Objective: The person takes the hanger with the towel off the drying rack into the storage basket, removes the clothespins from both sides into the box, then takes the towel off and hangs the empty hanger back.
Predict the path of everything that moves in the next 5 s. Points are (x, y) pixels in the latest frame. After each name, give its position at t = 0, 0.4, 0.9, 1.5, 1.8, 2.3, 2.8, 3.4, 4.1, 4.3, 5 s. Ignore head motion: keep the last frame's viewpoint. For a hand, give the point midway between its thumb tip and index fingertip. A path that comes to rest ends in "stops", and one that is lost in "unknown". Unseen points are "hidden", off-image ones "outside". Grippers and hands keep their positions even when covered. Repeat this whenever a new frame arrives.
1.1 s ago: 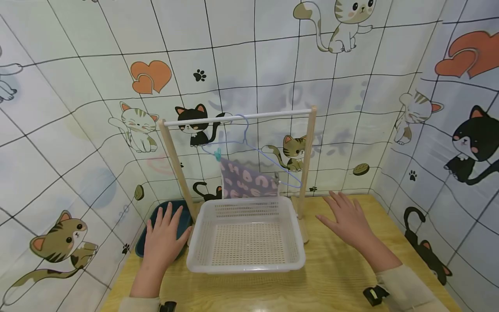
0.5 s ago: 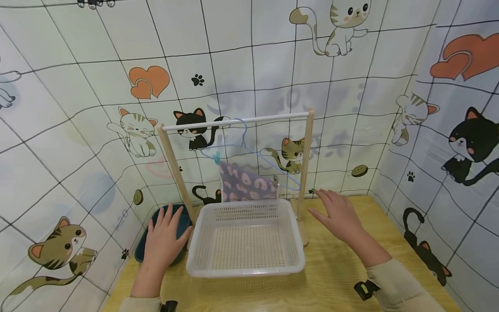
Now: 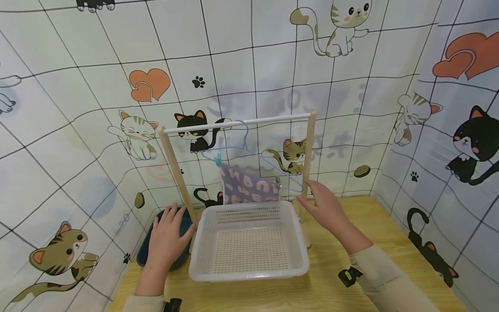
light blue wire hanger: (246, 151) (246, 151) (245, 150) (247, 150) (246, 151) (249, 138) (258, 130) (259, 134) (258, 157) (257, 165) (252, 179)
purple towel with pink letters: (249, 187) (249, 187) (249, 187) (255, 187) (255, 187) (258, 183) (259, 177) (255, 195) (252, 215) (254, 220) (255, 232)
turquoise clothespin: (218, 160) (218, 160) (217, 161) (224, 164) (222, 166) (223, 154) (224, 144) (216, 154) (212, 176) (212, 184) (210, 200)
gray clothespin: (278, 182) (278, 182) (275, 183) (282, 182) (282, 182) (284, 175) (292, 171) (294, 178) (294, 198) (294, 205) (294, 216)
left hand: (193, 217) (191, 214) (195, 213) (201, 210) (205, 210) (207, 204) (209, 206) (211, 207) (215, 211) (211, 209) (207, 200)
right hand: (304, 188) (293, 178) (285, 176) (290, 178) (290, 177) (292, 170) (301, 166) (305, 169) (305, 191) (305, 197) (304, 208)

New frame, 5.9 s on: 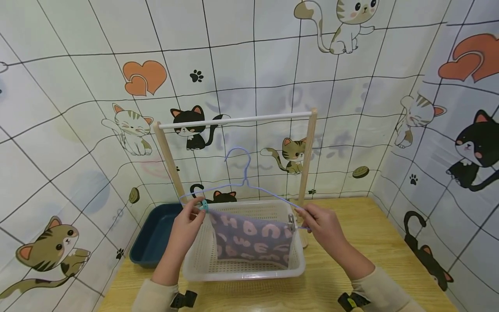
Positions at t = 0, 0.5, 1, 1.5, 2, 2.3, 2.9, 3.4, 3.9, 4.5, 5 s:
light blue wire hanger: (245, 185) (250, 182) (249, 183) (248, 183) (251, 183) (253, 181) (255, 180) (257, 178) (256, 180) (254, 183) (253, 184)
turquoise clothespin: (204, 206) (206, 210) (204, 212) (205, 213) (205, 213) (204, 214) (204, 214) (192, 214) (181, 216) (176, 219) (169, 227)
left hand: (208, 204) (205, 208) (200, 210) (206, 221) (206, 223) (205, 223) (201, 224) (191, 224) (184, 224) (174, 223) (168, 227)

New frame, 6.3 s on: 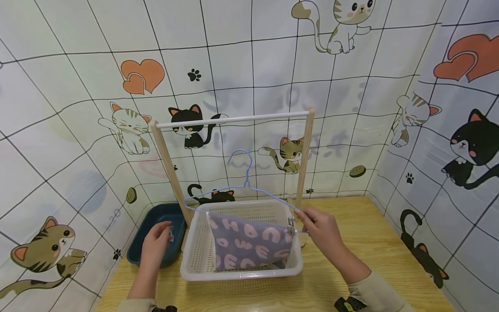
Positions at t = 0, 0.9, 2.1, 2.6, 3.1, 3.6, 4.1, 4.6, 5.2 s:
light blue wire hanger: (246, 187) (243, 189) (236, 196) (237, 194) (234, 194) (233, 195) (232, 195) stops
purple towel with pink letters: (249, 244) (249, 244) (248, 248) (247, 248) (246, 248) (248, 249) (241, 247) (236, 247) (234, 247)
gray clothespin: (291, 225) (289, 226) (285, 229) (283, 228) (281, 227) (280, 229) (278, 230) stops
left hand: (172, 225) (203, 217) (217, 227) (222, 226) (236, 228) (249, 232) (266, 236) (276, 232) (279, 230)
right hand: (300, 217) (299, 218) (296, 223) (296, 220) (292, 220) (291, 220) (289, 221) stops

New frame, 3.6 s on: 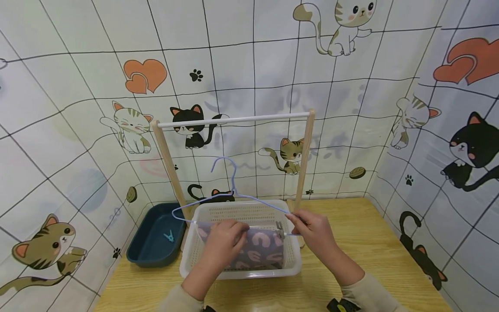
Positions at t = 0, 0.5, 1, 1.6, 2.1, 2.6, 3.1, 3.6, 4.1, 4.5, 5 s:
purple towel with pink letters: (248, 249) (241, 247) (236, 246) (234, 247) (233, 247) (234, 248) (235, 248) (242, 250) stops
gray clothespin: (280, 229) (278, 229) (278, 230) (276, 230) (276, 232) (274, 231) (274, 231) (264, 227) (247, 223) (228, 222) (207, 219)
left hand: (249, 232) (266, 236) (276, 232) (279, 230) (278, 231) (277, 232) (275, 232) (261, 226) (244, 223) (226, 221) (205, 220)

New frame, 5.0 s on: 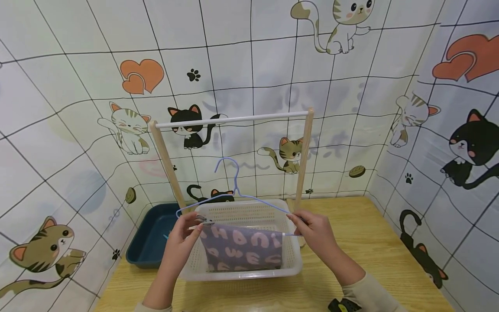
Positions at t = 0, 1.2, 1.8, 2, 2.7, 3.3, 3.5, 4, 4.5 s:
light blue wire hanger: (236, 194) (238, 194) (237, 195) (237, 195) (237, 193) (237, 192) (238, 191) (253, 181) (261, 175)
purple towel with pink letters: (242, 248) (241, 249) (241, 248) (240, 248) (240, 245) (240, 244) (240, 244) (243, 240) (245, 235)
gray clothespin: (205, 220) (154, 223) (154, 226) (152, 242) stops
left hand: (204, 221) (164, 217) (159, 227) (162, 222) (183, 222) (196, 223) (198, 224) (203, 228) (207, 227)
right hand: (292, 221) (292, 219) (291, 220) (291, 219) (292, 219) (292, 219) (294, 219) (304, 214) (309, 212)

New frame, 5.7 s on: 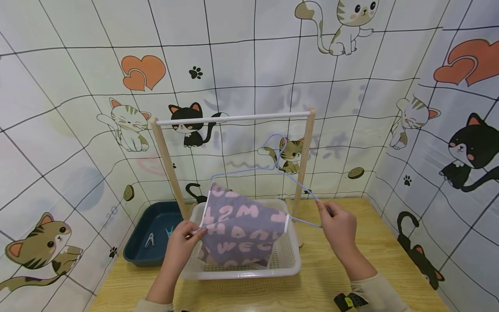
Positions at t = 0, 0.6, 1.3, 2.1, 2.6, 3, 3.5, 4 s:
light blue wire hanger: (277, 168) (280, 167) (284, 165) (294, 151) (276, 148) (263, 143) (258, 147) (258, 150)
purple towel with pink letters: (242, 229) (240, 225) (240, 220) (245, 241) stops
left hand: (207, 233) (205, 233) (203, 228) (203, 225) (211, 223) (215, 221) stops
right hand: (322, 207) (326, 206) (329, 203) (333, 195) (319, 188) (308, 178) (302, 176) (301, 180)

